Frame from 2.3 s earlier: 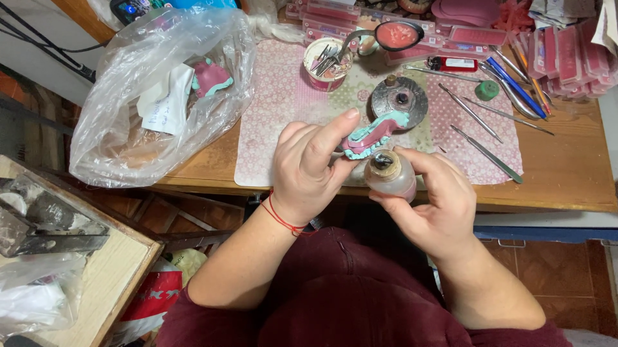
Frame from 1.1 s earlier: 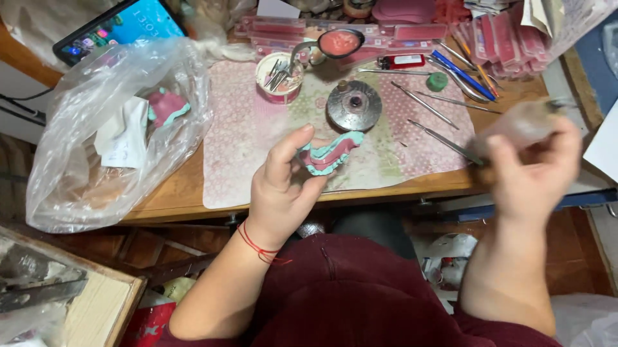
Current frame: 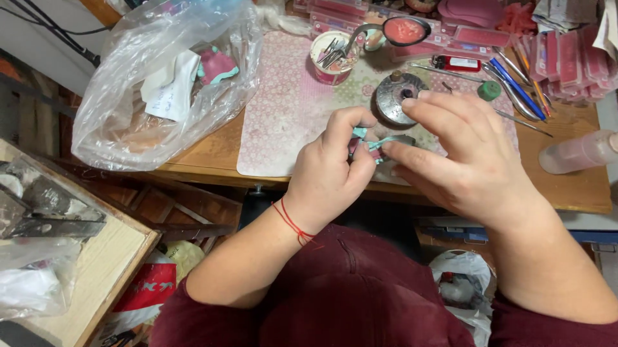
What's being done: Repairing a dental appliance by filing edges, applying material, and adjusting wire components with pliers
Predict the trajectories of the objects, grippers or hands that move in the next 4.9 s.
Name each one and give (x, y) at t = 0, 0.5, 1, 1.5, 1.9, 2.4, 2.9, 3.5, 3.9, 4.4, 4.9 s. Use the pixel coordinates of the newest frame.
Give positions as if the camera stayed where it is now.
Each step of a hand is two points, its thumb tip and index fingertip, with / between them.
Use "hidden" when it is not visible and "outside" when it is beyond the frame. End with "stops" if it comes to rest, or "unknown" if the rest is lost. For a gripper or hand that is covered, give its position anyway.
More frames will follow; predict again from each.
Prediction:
teal dental model with pink wax: (367, 147) (366, 142) (368, 141) (377, 137) (378, 134) (381, 137) (383, 141) (323, 131) (178, 135) (267, 140) (332, 144)
left hand: (362, 150)/(367, 118) (362, 142)/(366, 115) (357, 139)/(361, 115) (355, 149)/(364, 120) (357, 147)/(365, 121) (357, 151)/(368, 122) (356, 155)/(373, 123) (320, 149)/(304, 115) (197, 166)/(135, 124) (282, 170)/(249, 119) (333, 164)/(327, 125)
right hand: (393, 153)/(389, 145) (388, 161)/(383, 138) (383, 152)/(376, 144) (385, 153)/(376, 149) (384, 147)/(372, 142) (381, 151)/(377, 144) (390, 141)/(382, 144) (380, 162)/(408, 119) (277, 166)/(318, 100) (329, 208)/(339, 157) (516, 240)/(537, 240)

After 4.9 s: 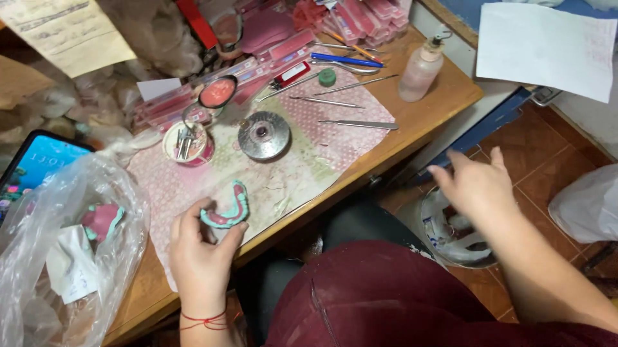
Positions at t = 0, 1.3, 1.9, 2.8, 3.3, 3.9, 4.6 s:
red and black cutting pliers: hidden (418, 181) (427, 181) (462, 156) (436, 185) (499, 162) (503, 160)
left hand: (241, 228)/(212, 203) (365, 293)/(361, 280) (382, 222)/(374, 227) (414, 244)/(416, 238) (352, 231)/(355, 225) (413, 258)/(409, 225) (384, 251)/(382, 227)
right hand: (432, 169)/(450, 154) (426, 204)/(441, 193) (439, 199)/(460, 198) (458, 181)/(448, 181) (430, 212)/(431, 199) (482, 184)/(480, 185) (483, 184)/(483, 186)

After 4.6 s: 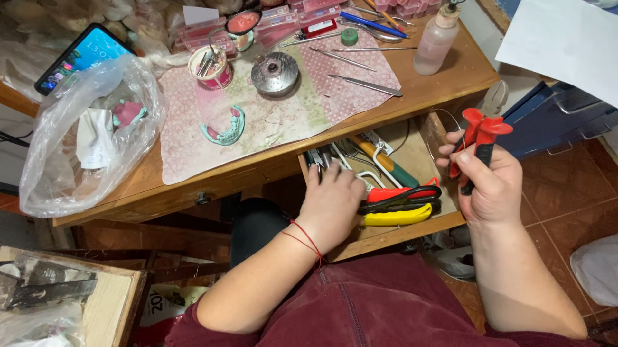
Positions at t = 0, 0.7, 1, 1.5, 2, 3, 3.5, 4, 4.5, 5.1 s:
red and black cutting pliers: (481, 133) (410, 137) (400, 144) (389, 163) (440, 129) (417, 139) (444, 135) (443, 140) (429, 172) (428, 176)
thin steel wire: (444, 114) (369, 158) (374, 201) (373, 182) (384, 201) (387, 211) (394, 196) (391, 196) (402, 189) (396, 193)
left hand: (353, 209)/(359, 187) (347, 157)/(349, 146) (342, 166)/(347, 157) (363, 180)/(368, 173) (339, 180)/(346, 155) (352, 198)/(355, 163) (349, 184)/(348, 170) (348, 177)/(336, 180) (359, 182)/(350, 166) (354, 176)/(352, 178)
right hand: (458, 156)/(458, 160) (402, 172)/(393, 171) (395, 173)/(386, 169) (376, 191)/(381, 180) (417, 157)/(421, 162) (398, 171)/(405, 174) (417, 162)/(421, 167) (417, 166)/(419, 168) (410, 202)/(406, 166) (407, 211)/(409, 211)

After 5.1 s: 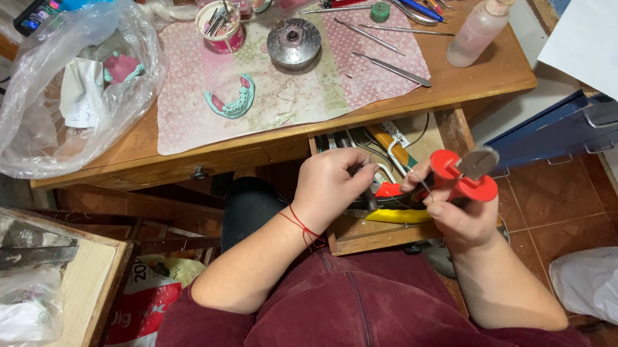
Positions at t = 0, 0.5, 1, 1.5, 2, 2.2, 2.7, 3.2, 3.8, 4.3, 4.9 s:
red and black cutting pliers: (460, 178) (483, 133) (522, 149) (566, 183) (426, 168) (453, 161) (380, 207) (379, 206) stops
thin steel wire: (417, 191) (393, 204) hidden hidden hidden hidden (320, 167) (207, 245) (208, 234) (201, 226) (204, 225)
left hand: (373, 167)/(370, 169) (357, 158)/(359, 144) (251, 141)/(264, 156) (332, 173)/(357, 155) (132, 234)/(170, 234) (182, 278)/(227, 238) (327, 219)/(343, 163) (334, 227)/(354, 174) (336, 221)/(356, 177) stops
right hand: (428, 212)/(429, 212) (451, 162)/(443, 142) (478, 174)/(473, 165) (531, 200)/(516, 167) (413, 188)/(409, 182) (427, 189)/(435, 180) (406, 227)/(368, 206) (409, 223)/(372, 204) (410, 220)/(376, 212) stops

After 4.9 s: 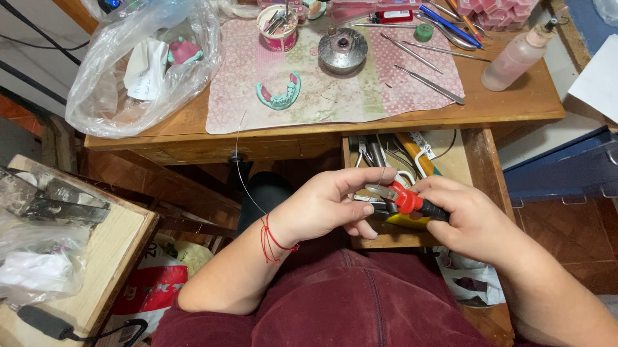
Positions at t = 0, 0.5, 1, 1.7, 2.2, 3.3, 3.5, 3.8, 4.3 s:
red and black cutting pliers: (408, 200) (412, 208) (413, 197) (416, 198) (417, 200) (446, 170) (436, 164) (448, 167) (448, 167)
thin steel wire: (250, 197) (245, 223) (261, 206) (280, 203) (280, 202) (332, 178) (346, 184) (312, 182) (364, 181)
left hand: (372, 210)/(393, 174) (387, 191)/(396, 203) (383, 202)/(394, 162) (387, 202)/(402, 178) (385, 202)/(404, 176) (342, 130)/(362, 91) (325, 141)/(334, 92) (215, 291)/(265, 179) (258, 298)/(273, 288)
right hand: (435, 220)/(408, 211) (441, 222)/(407, 195) (430, 213)/(441, 200) (431, 216)/(438, 199) (415, 209)/(411, 191) (452, 195)/(454, 157) (432, 190)/(445, 158) (379, 217)/(355, 205) (339, 180)/(308, 166)

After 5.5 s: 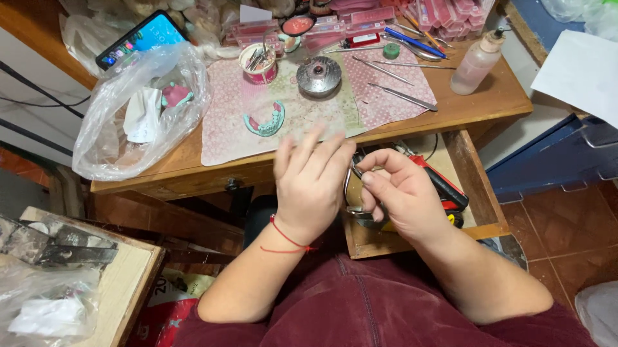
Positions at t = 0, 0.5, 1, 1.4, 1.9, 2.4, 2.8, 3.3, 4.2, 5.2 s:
thin steel wire: (362, 183) (354, 181) (363, 198) (373, 189) (368, 195) (354, 187) (366, 186) (363, 190) (366, 175) (368, 186)
left hand: (349, 158)/(356, 144) (345, 180)/(346, 186) (360, 193)/(356, 203) (364, 192)/(362, 204) (337, 173)/(341, 181) (354, 191)/(353, 201) (346, 185)/(349, 191) (359, 192)/(372, 206) (354, 186)/(367, 197) (348, 198)/(368, 206)
right hand: (364, 178)/(360, 167) (362, 180)/(352, 180) (369, 193)/(365, 189) (388, 179)/(389, 180) (396, 200)/(424, 220) (368, 181)/(359, 178) (387, 174)/(378, 175) (385, 179)/(367, 182) (379, 166)/(370, 148) (385, 179)/(378, 174)

